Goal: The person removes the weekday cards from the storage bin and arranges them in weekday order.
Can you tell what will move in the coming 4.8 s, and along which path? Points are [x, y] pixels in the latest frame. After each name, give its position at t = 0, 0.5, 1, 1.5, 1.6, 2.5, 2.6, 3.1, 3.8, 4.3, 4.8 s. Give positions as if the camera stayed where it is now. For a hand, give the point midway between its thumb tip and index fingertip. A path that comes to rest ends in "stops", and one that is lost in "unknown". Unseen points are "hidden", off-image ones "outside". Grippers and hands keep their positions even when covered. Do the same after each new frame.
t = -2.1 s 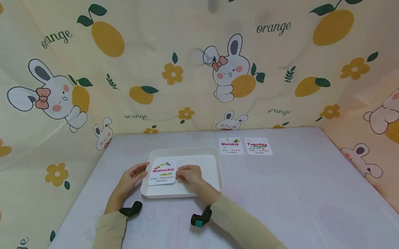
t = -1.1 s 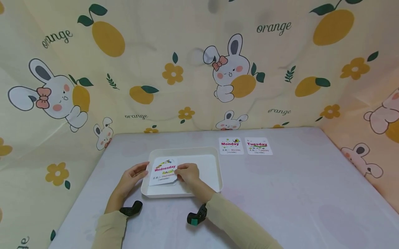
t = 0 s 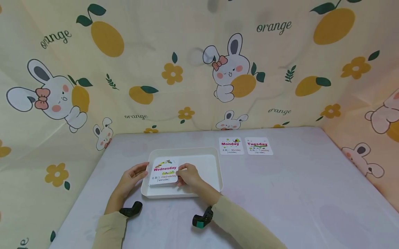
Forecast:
Wednesday card: [165, 171] [168, 171] [170, 168] [175, 165] [176, 165] [193, 159] [195, 158] [206, 155] [221, 150] [231, 147] [240, 144]
right hand: [180, 172] [184, 173] [186, 171] [191, 169] [192, 169] [211, 163] [213, 162] [223, 159] [239, 153] [249, 151] [258, 149]

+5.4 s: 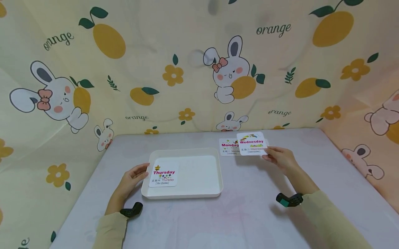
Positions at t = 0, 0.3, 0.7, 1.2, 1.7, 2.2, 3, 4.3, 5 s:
Wednesday card: [252, 144] [257, 144] [266, 144] [275, 145] [282, 146] [287, 146] stops
right hand: [270, 148] [274, 149] [280, 149] [292, 150] [299, 150] [307, 152] [306, 151] [304, 153] [280, 152]

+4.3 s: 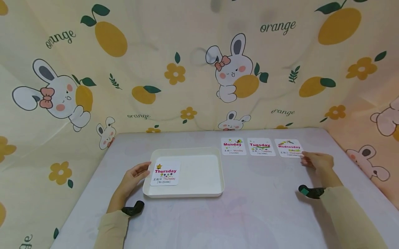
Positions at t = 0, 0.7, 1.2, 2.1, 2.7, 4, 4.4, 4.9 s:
right hand: [307, 153] [283, 152] [267, 156] [247, 162] [234, 165] [213, 169] [205, 171] [196, 172]

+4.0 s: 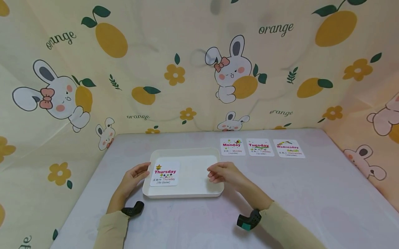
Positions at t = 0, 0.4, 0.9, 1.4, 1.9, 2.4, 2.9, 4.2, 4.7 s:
Thursday card: [165, 174] [165, 174] [165, 174] [165, 174] [165, 174] [164, 173] [164, 175] [169, 169] [174, 169]
right hand: [213, 170] [205, 171] [195, 172] [186, 174] [182, 173] [181, 175] [179, 177] [186, 173] [191, 172]

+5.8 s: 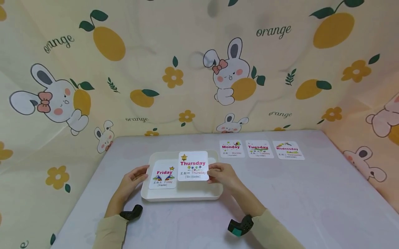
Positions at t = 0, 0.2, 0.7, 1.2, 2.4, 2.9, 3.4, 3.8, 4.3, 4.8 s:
Thursday card: [193, 166] [198, 167] [208, 165] [214, 164] [236, 165] [238, 169] [238, 173] stops
right hand: [211, 171] [215, 171] [225, 170] [231, 168] [252, 169] [253, 174] [253, 176] stops

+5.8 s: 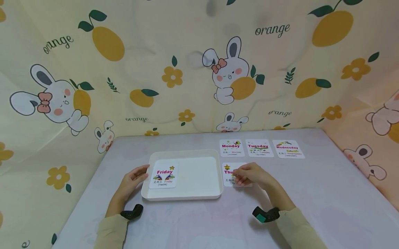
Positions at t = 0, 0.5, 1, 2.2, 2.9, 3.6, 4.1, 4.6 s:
right hand: [237, 175] [224, 177] [208, 182] [188, 177] [183, 177] [183, 173] [180, 174] [179, 174]

